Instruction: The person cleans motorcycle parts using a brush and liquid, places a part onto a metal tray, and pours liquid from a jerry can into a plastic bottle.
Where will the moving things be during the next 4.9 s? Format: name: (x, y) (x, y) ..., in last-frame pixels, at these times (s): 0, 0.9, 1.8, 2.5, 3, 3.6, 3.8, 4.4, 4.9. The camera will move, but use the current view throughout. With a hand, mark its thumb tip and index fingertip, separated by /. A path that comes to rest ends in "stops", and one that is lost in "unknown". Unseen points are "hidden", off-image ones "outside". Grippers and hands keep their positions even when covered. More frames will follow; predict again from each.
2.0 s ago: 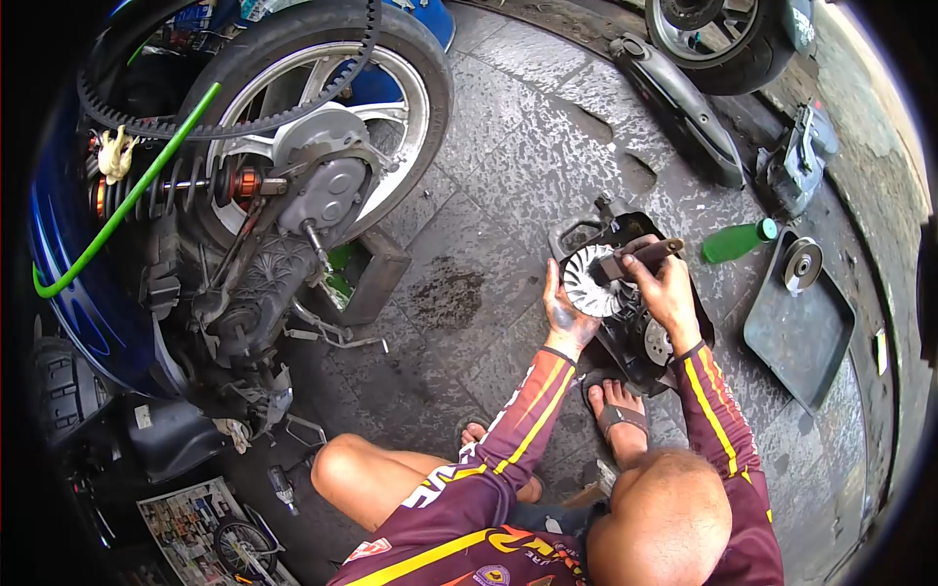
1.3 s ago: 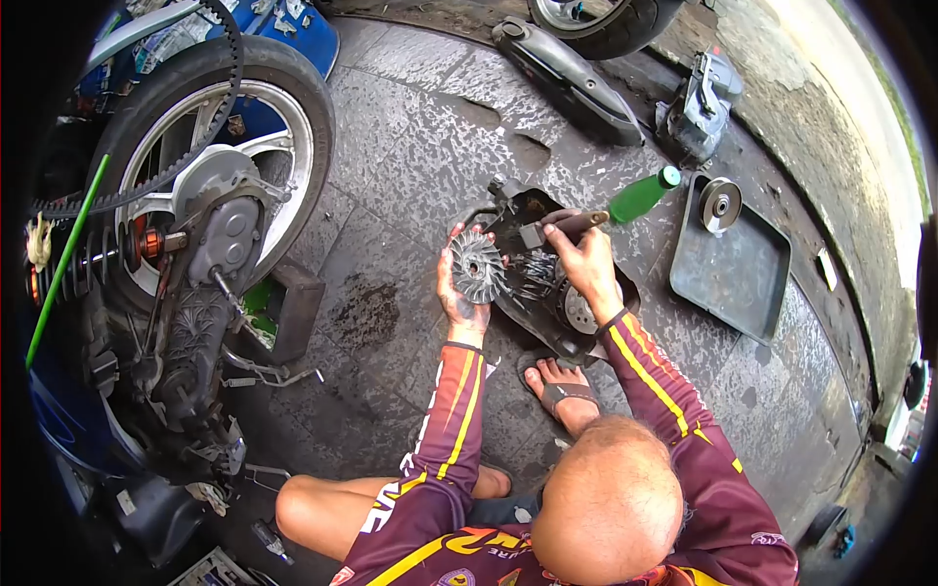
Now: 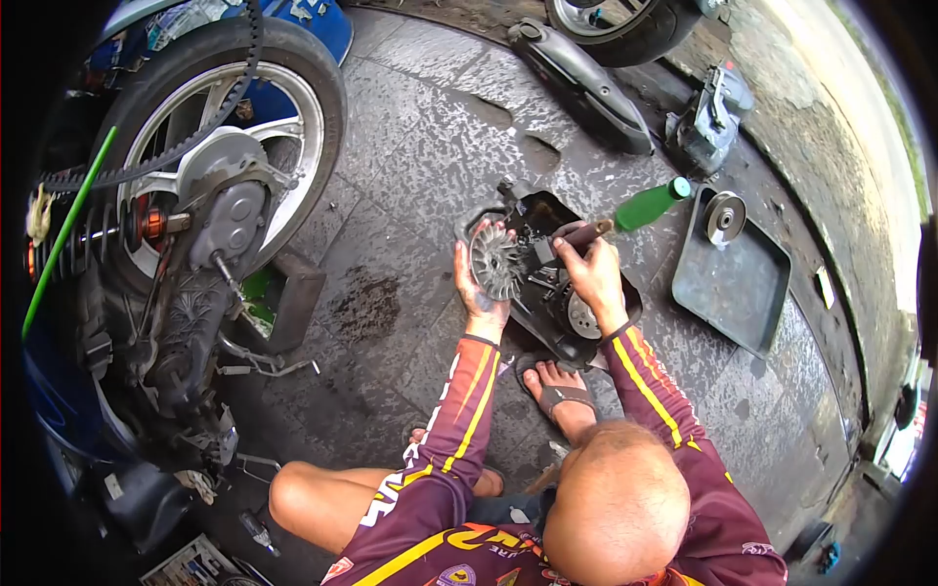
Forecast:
wooden-handled paintbrush: (573, 240) (577, 232) (570, 235) (578, 235) (547, 244) (549, 245) (549, 247) (550, 241) (525, 249)
left hand: (455, 245)/(487, 221) (459, 246)/(483, 217) (451, 246)/(480, 211) (429, 245)/(457, 212) (465, 225)/(501, 214) (463, 230)/(499, 210) (458, 233)/(495, 212) (452, 239)/(484, 216) (448, 239)/(488, 218)
right hand: (559, 244)/(560, 238) (569, 230)/(571, 223) (563, 231)/(564, 226) (564, 237)/(565, 233) (534, 256)/(535, 252) (538, 252)/(540, 252) (528, 258)/(530, 250) (539, 240)/(541, 233) (515, 259)/(518, 253)

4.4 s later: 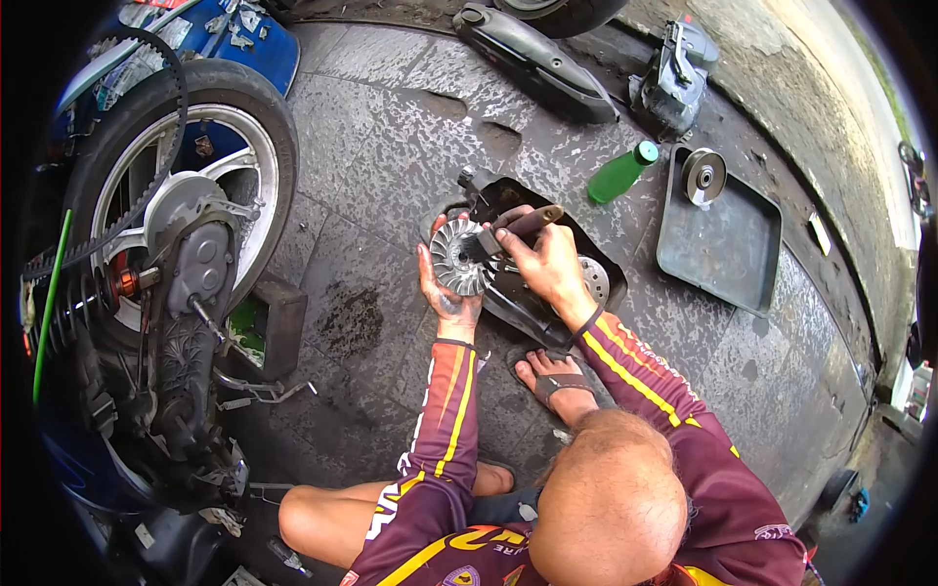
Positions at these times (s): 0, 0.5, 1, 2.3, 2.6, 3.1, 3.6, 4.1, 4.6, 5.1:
wooden-handled paintbrush: (511, 231) (486, 245) (486, 246) (492, 227) (510, 217) (512, 220) (509, 213) (510, 231) (508, 248) (521, 241)
left hand: (414, 245)/(443, 215) (410, 245)/(449, 216) (409, 241)/(452, 214) (419, 252)/(439, 219) (426, 252)/(435, 215) (404, 257)/(420, 218) (402, 256)/(426, 218) (440, 256)/(463, 216) (420, 253)/(455, 215) (428, 234)/(469, 220)
right hand: (499, 233)/(501, 224) (476, 257)/(479, 250) (478, 260)/(484, 252) (476, 238)/(475, 225) (492, 221)/(497, 217) (499, 227)/(505, 217) (494, 213)/(497, 208) (499, 233)/(503, 231) (494, 256)/(493, 255) (502, 251)/(502, 246)

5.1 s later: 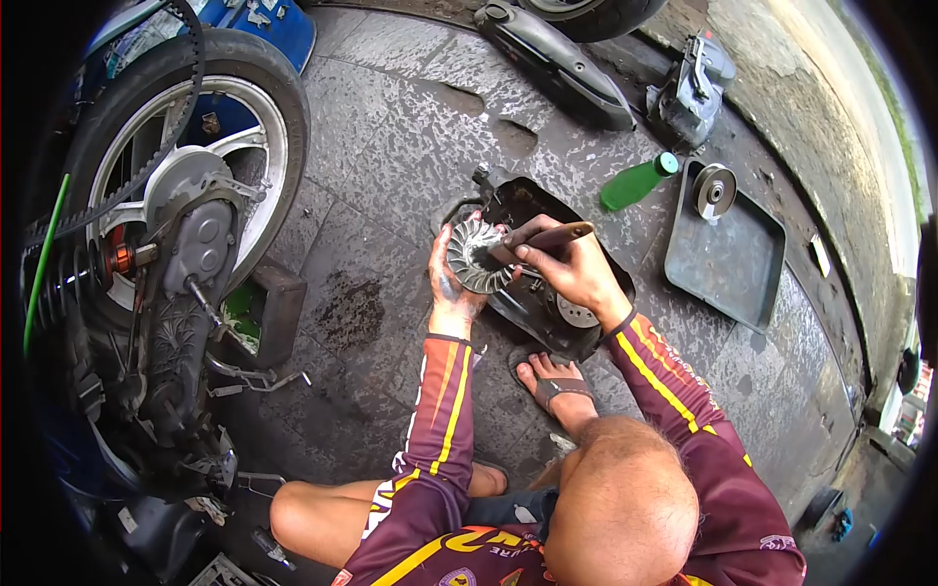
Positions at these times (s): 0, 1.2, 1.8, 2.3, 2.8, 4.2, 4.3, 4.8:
wooden-handled paintbrush: (539, 242) (530, 282) (541, 240) (524, 250) (539, 244) (500, 268) (520, 251) (557, 210)
left hand: (441, 228)/(484, 217) (453, 228)/(499, 224) (434, 234)/(476, 214) (426, 225)/(471, 208) (440, 226)/(492, 222) (434, 246)/(470, 215) stops
right hand: (520, 251)/(519, 246) (524, 294)/(505, 285) (541, 250)/(534, 238) (507, 264)/(502, 255) (535, 257)/(524, 243) (489, 280)/(484, 269) (510, 261)/(511, 257) (543, 214)/(542, 204)

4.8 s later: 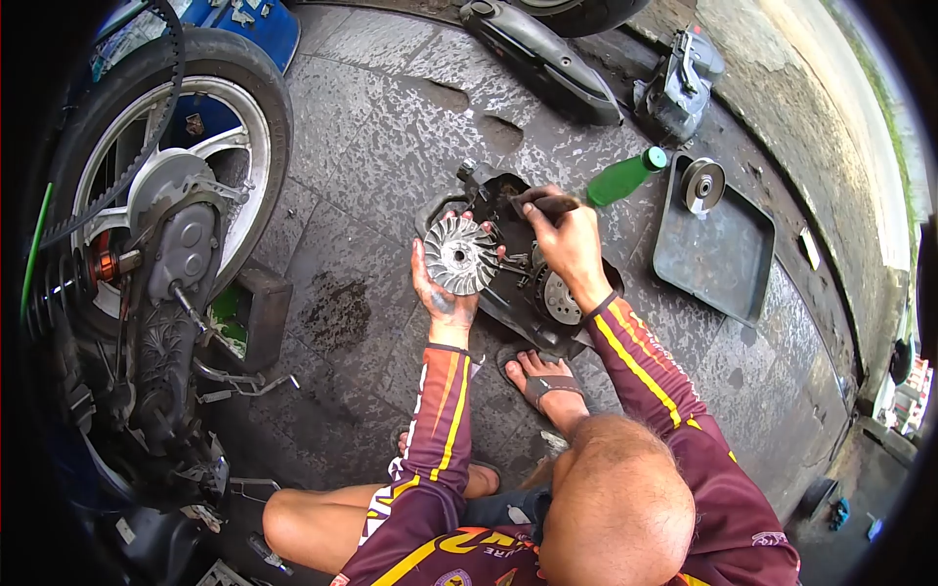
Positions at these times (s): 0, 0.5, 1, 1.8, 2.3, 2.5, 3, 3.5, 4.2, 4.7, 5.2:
silver finned pulley disc: (460, 256) (475, 246) (476, 254) (474, 252) (475, 253) (480, 253) (480, 252) (480, 258) (478, 269) (473, 262) (469, 264)
wooden-handled paintbrush: (544, 207) (505, 219) (514, 253) (504, 253) (507, 262) (489, 269) (499, 282) (507, 290) (519, 276) (519, 253) (533, 227)
left hand: (413, 240)/(456, 210) (430, 234)/(457, 206) (434, 236)/(468, 209) (410, 233)/(461, 204) (404, 234)/(466, 207) (410, 237)/(474, 212) (412, 232)/(477, 212) (423, 228)/(483, 216) (431, 231)/(484, 226) (435, 233)/(468, 215) (449, 255)/(461, 219)
right hand: (529, 210)/(528, 200) (492, 233)/(489, 223) (497, 265)/(491, 256) (503, 264)/(495, 249) (503, 280)/(487, 264) (493, 284)/(476, 267) (500, 295)/(481, 281) (508, 303)/(482, 294) (524, 283)/(499, 273) (516, 258)/(510, 247) (517, 225)/(520, 226)

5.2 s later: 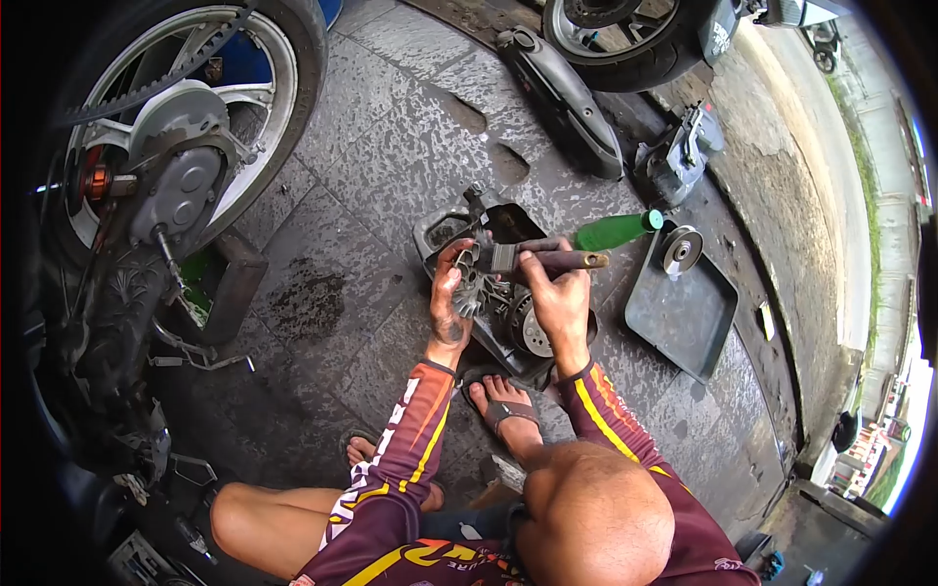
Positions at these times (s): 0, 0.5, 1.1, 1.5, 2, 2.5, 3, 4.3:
silver finned pulley disc: (469, 281) (463, 274) (456, 270) (448, 265) (438, 265) (440, 263) (445, 262) (457, 276)
wooden-handled paintbrush: (539, 259) (544, 248) (534, 260) (541, 269) (517, 265) (509, 279) (520, 288) (527, 263)
left hand: (453, 268)/(469, 237) (446, 272)/(457, 233) (426, 267)/(446, 223) (405, 249)/(441, 216) (396, 251)/(426, 216) (397, 247)/(429, 216) (404, 249)/(429, 216) (418, 246)/(460, 236)
right hand: (526, 254)/(526, 256) (532, 243)/(536, 245) (516, 255)/(522, 252) (534, 275)/(531, 259) (516, 272)/(515, 256) (506, 285)/(501, 269) (509, 293)/(505, 278) (518, 268)/(515, 256)

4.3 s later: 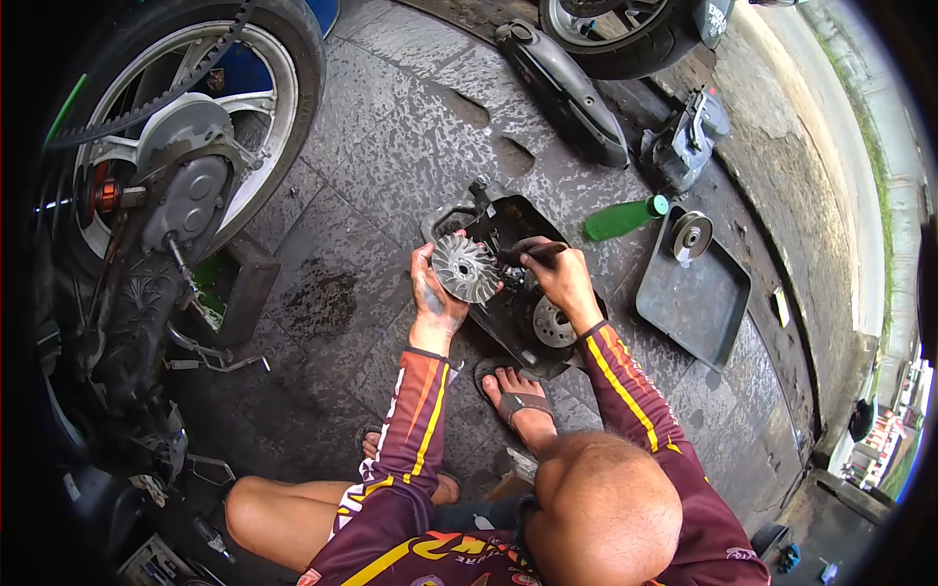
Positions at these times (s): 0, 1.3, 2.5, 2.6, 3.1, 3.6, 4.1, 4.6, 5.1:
silver finned pulley disc: (465, 270) (480, 278) (465, 268) (467, 266) (471, 263) (479, 274) (478, 272) (485, 268) (477, 268)
wooden-handled paintbrush: (533, 253) (531, 244) (545, 250) (536, 248) (519, 268) (522, 258) (524, 257) (566, 250) (564, 235)
left hand: (424, 241)/(466, 230) (444, 239)/(489, 238) (431, 240)/(469, 224) (432, 237)/(468, 220) (440, 237)/(466, 219) (437, 236)/(481, 230) (427, 231)/(479, 226) (442, 237)/(462, 228) (437, 236)/(481, 224)
right hand: (524, 259)/(521, 247) (517, 253)/(513, 242) (539, 251)/(538, 238) (530, 257)/(528, 244) (505, 273)/(500, 260) (506, 262)/(503, 257) (508, 272)/(511, 259) (545, 253)/(544, 245) (545, 235)/(547, 224)

